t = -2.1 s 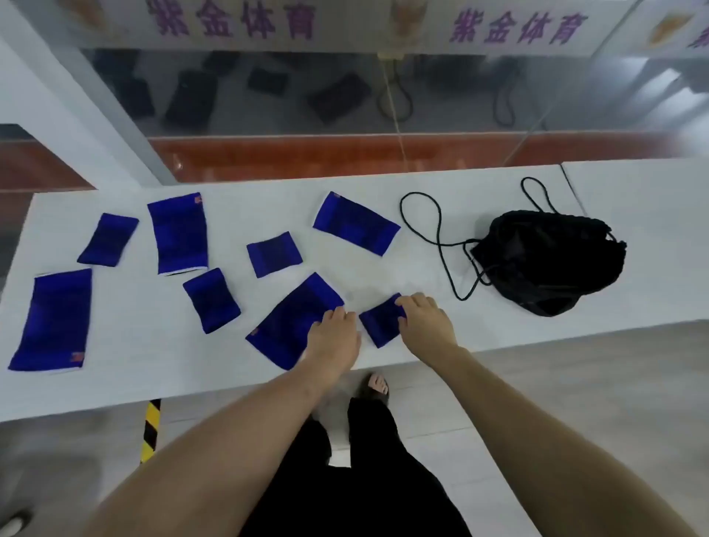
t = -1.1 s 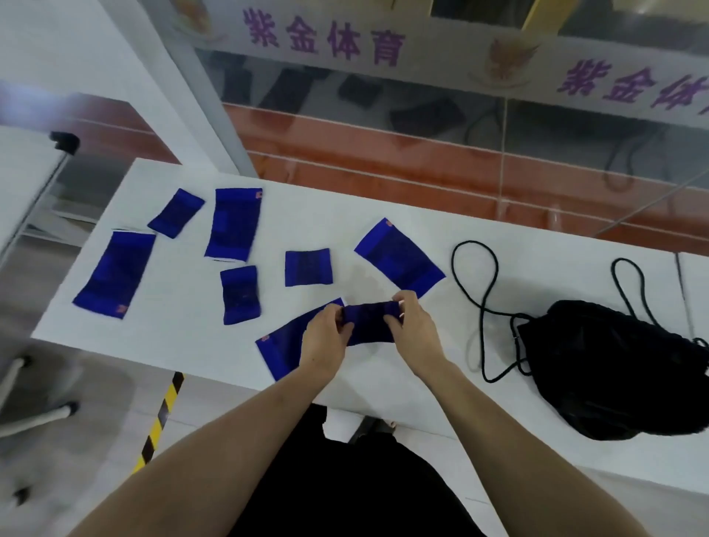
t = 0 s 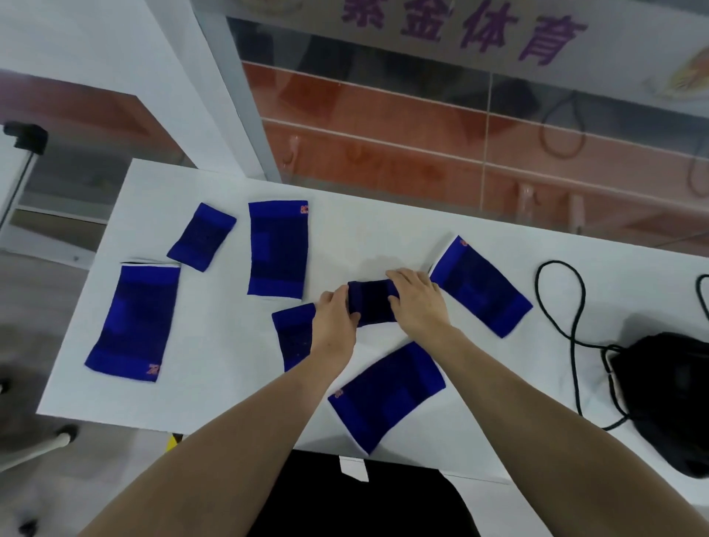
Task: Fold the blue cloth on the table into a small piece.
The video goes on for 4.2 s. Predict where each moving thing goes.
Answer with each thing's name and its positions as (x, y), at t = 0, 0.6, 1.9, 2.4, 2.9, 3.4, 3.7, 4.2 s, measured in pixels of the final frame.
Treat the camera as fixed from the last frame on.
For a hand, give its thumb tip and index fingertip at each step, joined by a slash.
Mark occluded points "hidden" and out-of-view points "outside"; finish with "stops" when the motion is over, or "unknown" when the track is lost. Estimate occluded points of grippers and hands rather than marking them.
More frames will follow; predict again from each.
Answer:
small blue cloth band: (373, 301) (375, 294) (366, 289) stops
small blue cloth band: (294, 332) (294, 332) (294, 332) (294, 332) (294, 332) (294, 332) (294, 332) (308, 344)
left hand: (351, 312)/(354, 294) (356, 299)/(350, 293) (350, 284)/(349, 273) (335, 310)/(357, 277) (338, 316)/(358, 278) (327, 335)/(339, 305) (305, 353)/(303, 329) (284, 345)/(278, 316)
right hand: (393, 293)/(391, 269) (397, 293)/(393, 287) (381, 284)/(386, 285) (385, 296)/(383, 273) (384, 292)/(382, 267) (383, 319)/(382, 299) (360, 342)/(357, 325) (317, 358)/(326, 349)

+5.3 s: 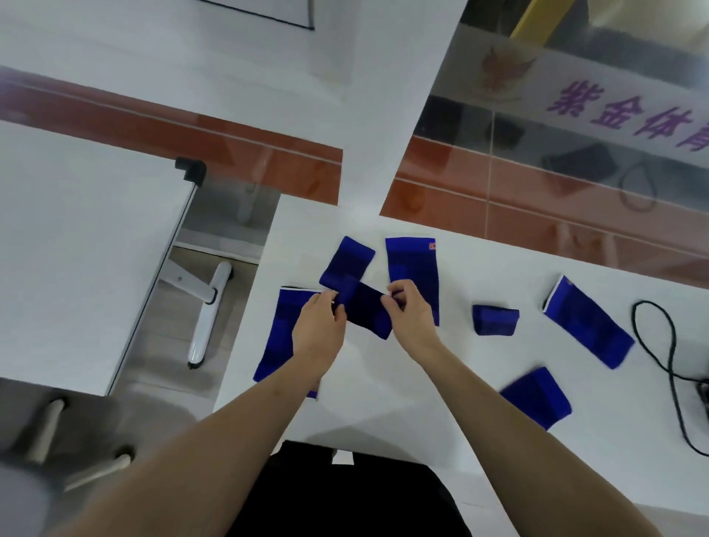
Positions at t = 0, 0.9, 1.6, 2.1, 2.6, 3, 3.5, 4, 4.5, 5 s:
small blue cloth band: (366, 307) (354, 261) (354, 265) (358, 271) (367, 248) (363, 279) (365, 261) stops
small blue cloth band: (348, 261) hidden hidden hidden (367, 248) (363, 279) (365, 261) hidden hidden hidden
left hand: (340, 303)/(338, 299) (336, 242)/(344, 224) (335, 260)/(334, 251) (347, 261)/(334, 253) (350, 250)/(352, 242) (350, 285)/(351, 275) (354, 263)/(347, 244) (350, 260)/(345, 245) (353, 290)/(359, 263) (358, 291)/(365, 263)
right hand: (387, 296)/(390, 290) (361, 275)/(363, 272) (365, 277)/(364, 284) (372, 284)/(375, 273) (385, 240)/(390, 228) (377, 290)/(376, 278) (376, 262)/(382, 259) (373, 259)/(377, 243) (378, 270)/(378, 249) (396, 266)/(395, 252)

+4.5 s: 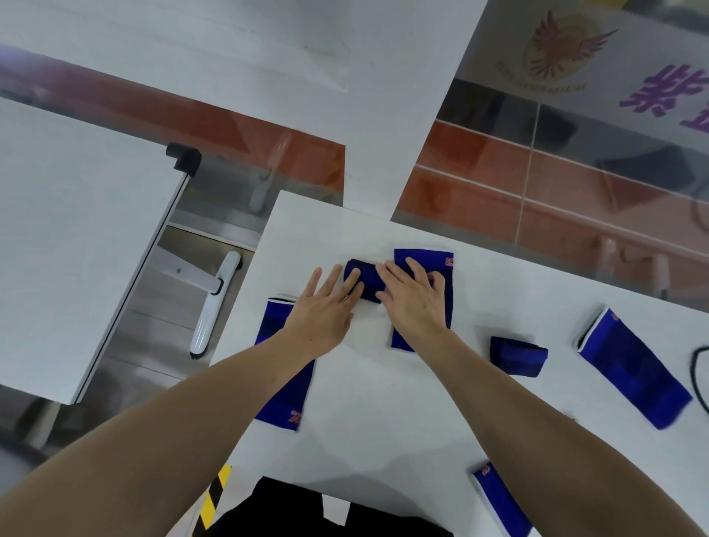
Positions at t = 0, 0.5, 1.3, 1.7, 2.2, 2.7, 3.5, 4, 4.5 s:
large blue cloth sleeve: (285, 376) (285, 376) (267, 432) (288, 529) outside (379, 525) outside stops
large blue cloth sleeve: (424, 297) (424, 297) (416, 369) (420, 424) (432, 465) (441, 467) (371, 489) (351, 430) (353, 417)
left hand: (351, 309)/(360, 277) (355, 312)/(367, 280) (327, 374)/(321, 339) (332, 420)/(330, 373) (343, 449)/(361, 403) (335, 446)/(366, 419) (360, 414)/(377, 395) (334, 391)/(335, 345) (315, 394)/(321, 367)
right hand: (382, 288)/(384, 262) (402, 286)/(403, 269) (416, 389)/(419, 366) (426, 422)/(425, 403) (435, 434)/(450, 409) (453, 426)/(453, 410) (404, 427)/(399, 403) (387, 422)/(384, 380) (375, 423)/(383, 382)

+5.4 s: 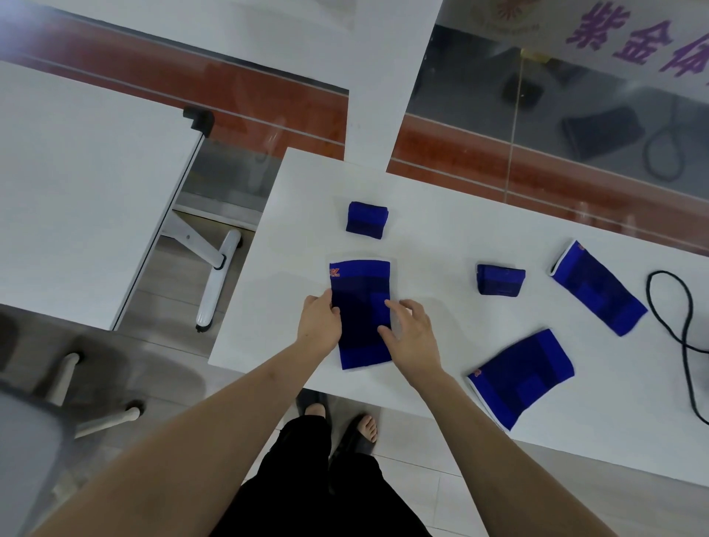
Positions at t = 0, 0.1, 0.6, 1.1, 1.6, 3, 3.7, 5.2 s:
large blue cloth sleeve: (382, 328) (383, 325) (387, 313) (446, 274) (402, 319) (397, 307) (391, 305) (391, 305)
large blue cloth sleeve: (361, 313) (362, 313) (376, 311) (412, 269) (388, 316) (395, 311) stops
large blue cloth sleeve: (522, 376) (522, 376) (522, 376) (522, 376) (522, 376) (522, 376) (526, 378) (550, 363)
large blue cloth sleeve: (598, 288) (598, 288) (598, 288) (598, 288) (598, 288) (598, 288) (598, 288) (603, 331)
left hand: (331, 305)/(337, 297) (334, 303)/(336, 292) (361, 297)/(367, 290) (382, 265)/(386, 259) (354, 326)/(358, 316) (388, 315)/(392, 286) (504, 373)/(506, 356) (577, 343)/(565, 333)
right hand: (383, 324)/(389, 300) (383, 323)/(387, 299) (393, 294)/(406, 277) (439, 270)/(435, 262) (415, 329)/(414, 324) (427, 325)/(429, 301) (572, 356)/(562, 340) (645, 353)/(643, 341)

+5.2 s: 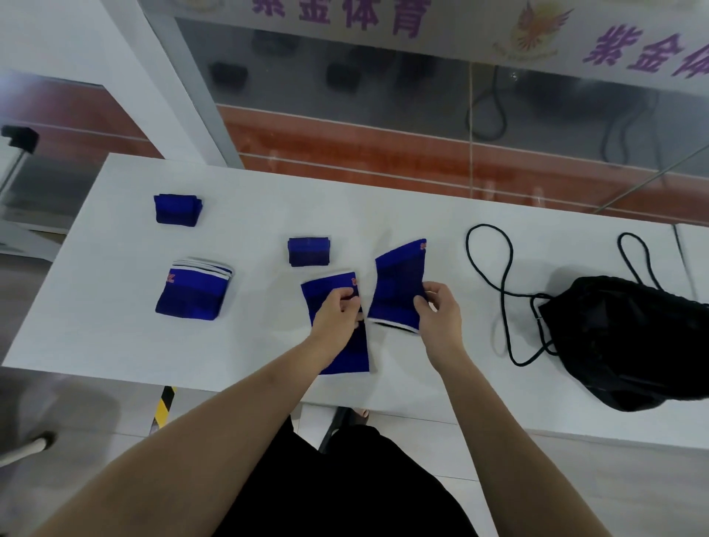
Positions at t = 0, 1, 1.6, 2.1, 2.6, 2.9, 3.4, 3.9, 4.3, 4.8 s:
large blue cloth sleeve: (336, 322) (339, 369) (343, 333) (346, 300) (342, 309) (343, 318) (346, 313) (352, 315) (354, 313) (342, 312)
large blue cloth sleeve: (399, 286) (336, 321) (339, 321) (348, 299) (343, 312) (343, 322) (346, 316) (352, 317) (355, 315) (342, 313)
left hand: (355, 298)/(354, 291) (313, 331)/(311, 304) (324, 307)/(304, 296) (336, 285)/(334, 273) (316, 331)/(324, 317) (319, 332)/(317, 323) (319, 319)/(316, 294) (343, 326)/(335, 295) (344, 320)/(340, 289) (264, 277)/(264, 260)
right hand: (423, 299)/(421, 288) (363, 331)/(361, 319) (362, 336)/(360, 318) (375, 277)/(360, 276) (373, 325)/(366, 315) (374, 325)/(370, 319) (373, 312)/(376, 301) (364, 326)/(373, 298) (365, 322)/(372, 301) (317, 267)/(318, 249)

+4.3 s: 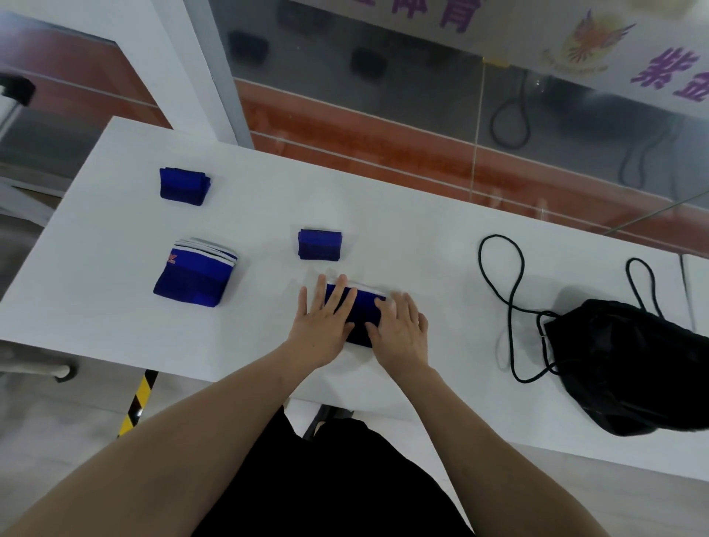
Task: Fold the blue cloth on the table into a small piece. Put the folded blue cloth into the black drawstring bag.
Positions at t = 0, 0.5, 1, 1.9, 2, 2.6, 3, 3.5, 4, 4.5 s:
small blue cloth band: (320, 245) (320, 245) (280, 250) (264, 258) (262, 258) (355, 279) (541, 423) (703, 441) (704, 379) (659, 366)
small blue cloth band: (184, 186) (184, 186) (184, 186) (191, 190) (192, 193) (300, 229) (516, 362) (678, 389) (671, 357) (631, 359)
left hand: (351, 320)/(349, 287) (273, 268)/(274, 250) (185, 219)/(193, 202) (185, 206)/(179, 179) (186, 208)/(177, 183) (292, 227)/(291, 204) (497, 359)/(498, 317) (660, 394)/(661, 353) (659, 368)/(653, 338) (609, 354)/(614, 339)
right hand: (372, 324)/(380, 303) (329, 263)/(331, 243) (281, 250)/(287, 233) (262, 254)/(278, 248) (259, 256)/(274, 250) (362, 287)/(369, 273) (556, 443)/(569, 423) (704, 456)/outside outside (678, 376)/(668, 358)

